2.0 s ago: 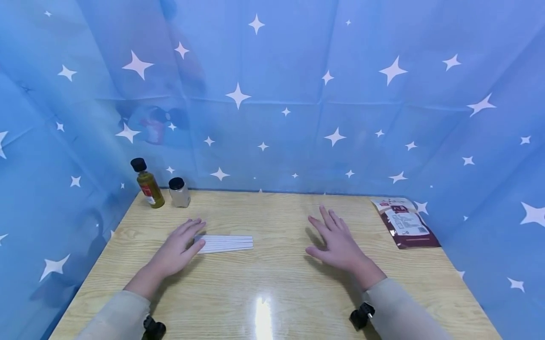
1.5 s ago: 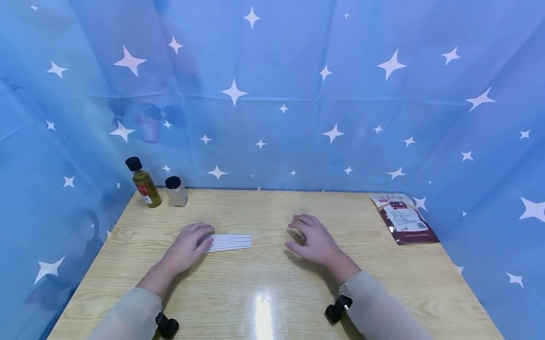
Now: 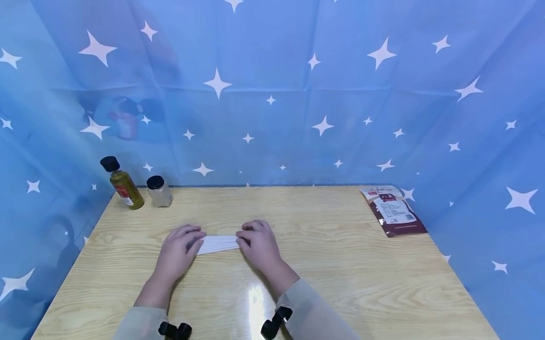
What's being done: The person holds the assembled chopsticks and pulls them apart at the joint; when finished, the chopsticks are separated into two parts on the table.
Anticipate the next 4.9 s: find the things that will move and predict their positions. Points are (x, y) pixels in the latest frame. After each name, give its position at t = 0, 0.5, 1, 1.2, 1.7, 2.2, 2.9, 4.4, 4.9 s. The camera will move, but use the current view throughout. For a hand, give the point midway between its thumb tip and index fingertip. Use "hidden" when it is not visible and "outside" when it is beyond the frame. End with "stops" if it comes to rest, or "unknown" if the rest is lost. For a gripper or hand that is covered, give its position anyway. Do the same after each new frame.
white chopstick handle half: (204, 237) (203, 239) (202, 238) (203, 236) (205, 236) (215, 236) (242, 236) (279, 228) (278, 229)
white chopstick tip half: (230, 236) (231, 240) (231, 236) (232, 234) (234, 235) (241, 234) (269, 233) (303, 229) (303, 230)
left hand: (210, 238) (210, 239) (208, 238) (207, 237) (211, 237) (218, 236) (246, 236) (286, 230) (286, 230)
right hand: (243, 237) (244, 240) (246, 235) (247, 235) (249, 236) (254, 235) (278, 234) (311, 229) (311, 230)

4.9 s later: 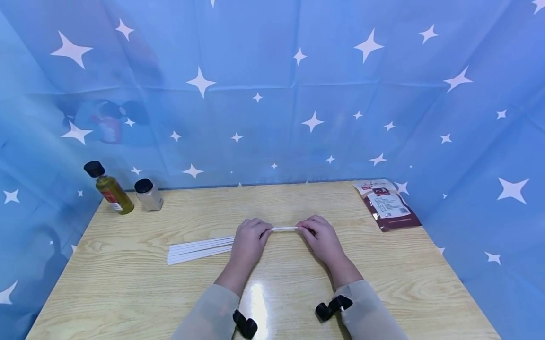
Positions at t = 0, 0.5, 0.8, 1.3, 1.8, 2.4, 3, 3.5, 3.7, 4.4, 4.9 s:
white chopstick handle half: (269, 230) (270, 231) (270, 230) (264, 230) (265, 229) (265, 228) (265, 221) stops
white chopstick tip half: (295, 229) (296, 229) (297, 230) (304, 222) (301, 224) (302, 221) (304, 217) stops
left hand: (279, 229) (279, 230) (279, 231) (276, 229) (275, 229) (274, 227) (273, 219) stops
right hand: (304, 228) (305, 229) (305, 229) (313, 225) (312, 224) (314, 222) (315, 217) stops

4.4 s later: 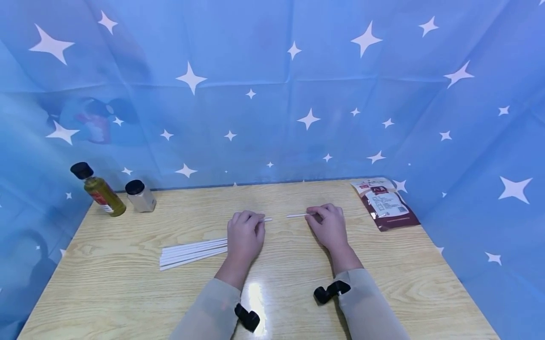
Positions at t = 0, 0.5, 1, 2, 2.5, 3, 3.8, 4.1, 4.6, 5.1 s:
left hand: (269, 219) (268, 223) (256, 229) (212, 242) (180, 246) (182, 246) (183, 246) (184, 245) (187, 245) (193, 246)
right hand: (314, 213) (314, 214) (307, 221) (265, 236) (234, 237) (229, 241) (230, 242) (231, 240) stops

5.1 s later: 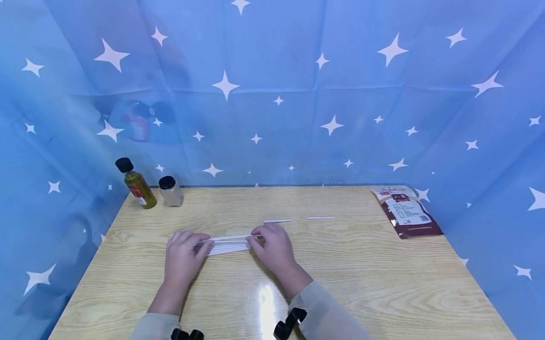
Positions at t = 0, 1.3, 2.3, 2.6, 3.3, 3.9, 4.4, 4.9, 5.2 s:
white chopstick handle half: (215, 239) (242, 240) (274, 236) (279, 234) (281, 232) (280, 226) stops
white chopstick tip half: (244, 236) (271, 236) (302, 234) (306, 233) (310, 230) (320, 224) (321, 223) stops
left hand: (217, 241) (244, 241) (280, 238) (284, 236) (286, 232) (284, 226) (284, 225) (283, 223) (283, 221)
right hand: (256, 237) (283, 237) (314, 235) (318, 234) (323, 231) (331, 225) (331, 222) (330, 219) (329, 218)

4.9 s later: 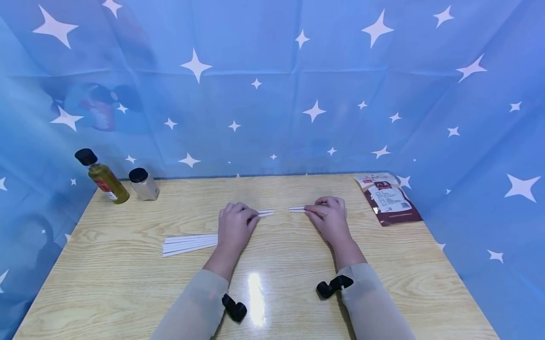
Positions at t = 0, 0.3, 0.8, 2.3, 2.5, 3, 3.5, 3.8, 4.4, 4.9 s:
left hand: (265, 215) (265, 213) (265, 215) (264, 213) (263, 212) (262, 213) (249, 219) (222, 225) (185, 238) (183, 238)

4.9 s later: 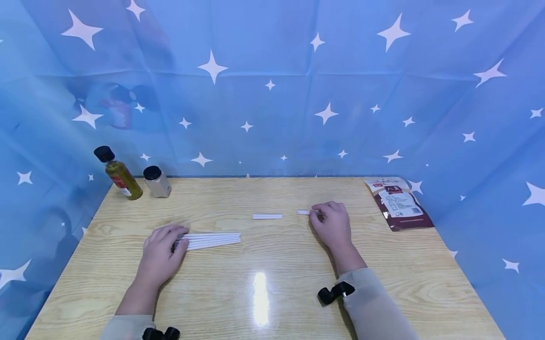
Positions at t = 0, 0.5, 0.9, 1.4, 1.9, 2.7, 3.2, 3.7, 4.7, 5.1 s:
right hand: (319, 210) (282, 217) (253, 229) (231, 241) (237, 236) (239, 238) (240, 235) (237, 238) (238, 238) (243, 238)

